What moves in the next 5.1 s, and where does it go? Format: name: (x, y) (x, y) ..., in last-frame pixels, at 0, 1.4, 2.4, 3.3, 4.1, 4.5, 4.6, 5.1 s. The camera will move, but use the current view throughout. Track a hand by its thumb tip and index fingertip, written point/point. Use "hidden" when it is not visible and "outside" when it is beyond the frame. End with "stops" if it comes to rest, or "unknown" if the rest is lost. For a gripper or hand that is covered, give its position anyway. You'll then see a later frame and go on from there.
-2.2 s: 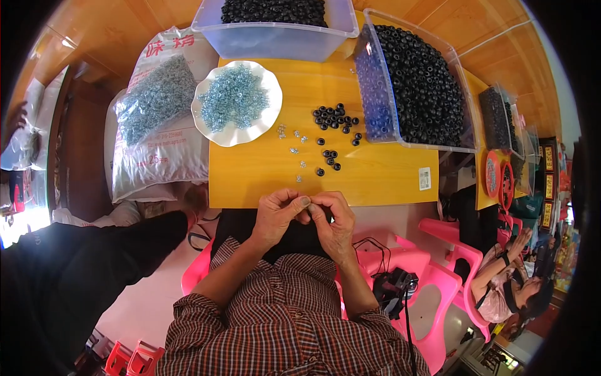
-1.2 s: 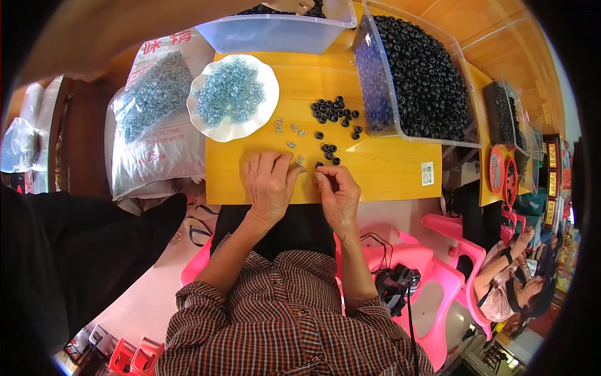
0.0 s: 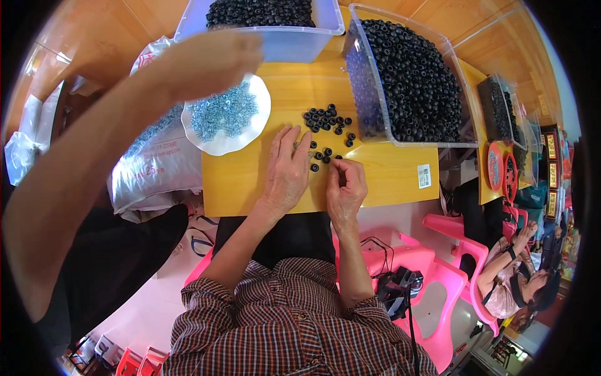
small pile of black beads: (328, 128) (348, 113) (349, 115) (343, 135) stops
small pile of clear plastic pieces: (296, 146) (296, 154) (297, 170) (270, 147) stops
left hand: (304, 158)/(306, 135) (297, 161)/(295, 148) (308, 175)/(292, 144) (212, 130)/(204, 122) (235, 132)/(225, 125) (244, 138)/(234, 127) (245, 136)/(237, 123) (260, 140)/(248, 118)
right hand: (334, 166)/(336, 160) (322, 124)/(324, 114) (320, 131)/(323, 118) (325, 152)/(326, 145) (322, 156)/(321, 149) (322, 157)/(322, 150) (322, 157)/(322, 150) (291, 156)/(290, 141)

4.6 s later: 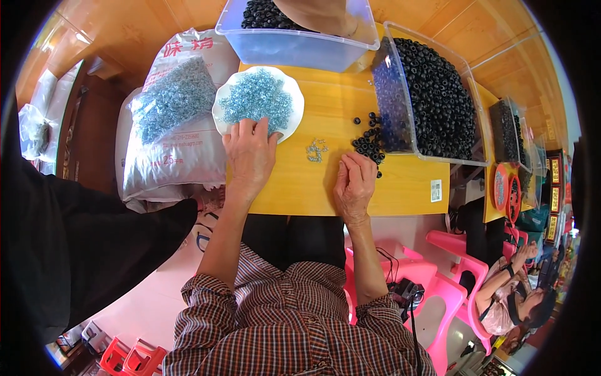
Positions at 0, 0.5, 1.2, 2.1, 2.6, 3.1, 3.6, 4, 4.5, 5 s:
left hand: (274, 136)/(268, 122) (289, 141)/(279, 119) (290, 141)/(287, 124) (289, 138)/(286, 123) (289, 126)/(288, 114) (301, 133)/(289, 109) (302, 133)/(300, 118) (294, 133)/(290, 120) (241, 136)/(219, 128) (229, 123)/(219, 116)
right hand: (345, 164)/(347, 157) (316, 160)/(319, 145) (313, 161)/(317, 147) (314, 161)/(319, 149) (270, 197)/(271, 182) (280, 185)/(279, 167) (287, 175)/(290, 160) (296, 168)/(302, 155) (292, 167)/(325, 137) (293, 162)/(327, 136)

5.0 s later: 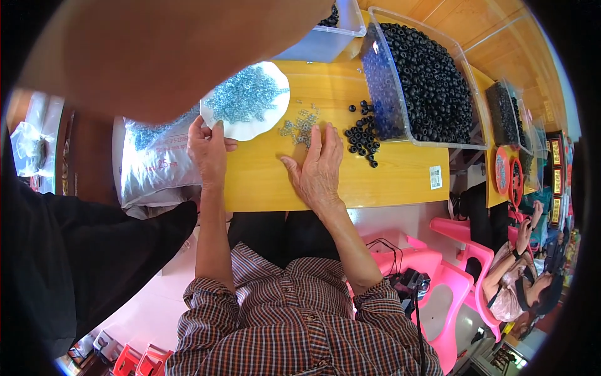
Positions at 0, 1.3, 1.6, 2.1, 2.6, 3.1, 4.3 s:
left hand: (219, 123)/(210, 117) (296, 153)/(301, 134) (287, 160)/(290, 142) (289, 172)/(289, 158) (293, 170)/(295, 162) (297, 144)/(300, 136) (320, 135)/(324, 129)
right hand: (286, 158)/(319, 128) (313, 165)/(324, 133) (326, 173)/(339, 139) (323, 183)/(331, 165) (313, 174)/(316, 168) (316, 150)/(318, 145) (343, 167)/(347, 162)

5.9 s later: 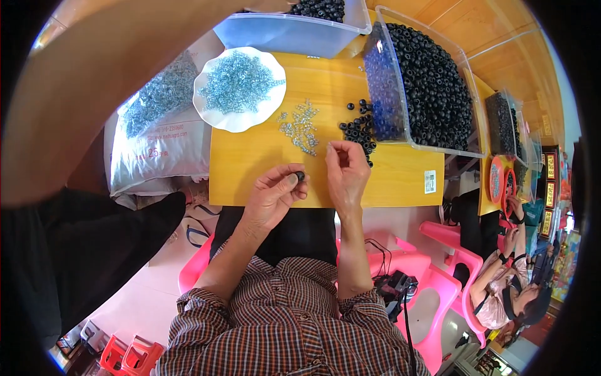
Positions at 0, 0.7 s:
small clear plastic piece: (330, 145) (323, 180)
left hand: (290, 179)/(299, 167) (302, 192)/(302, 172)
right hand: (331, 149)/(335, 145) (328, 186)/(328, 177)

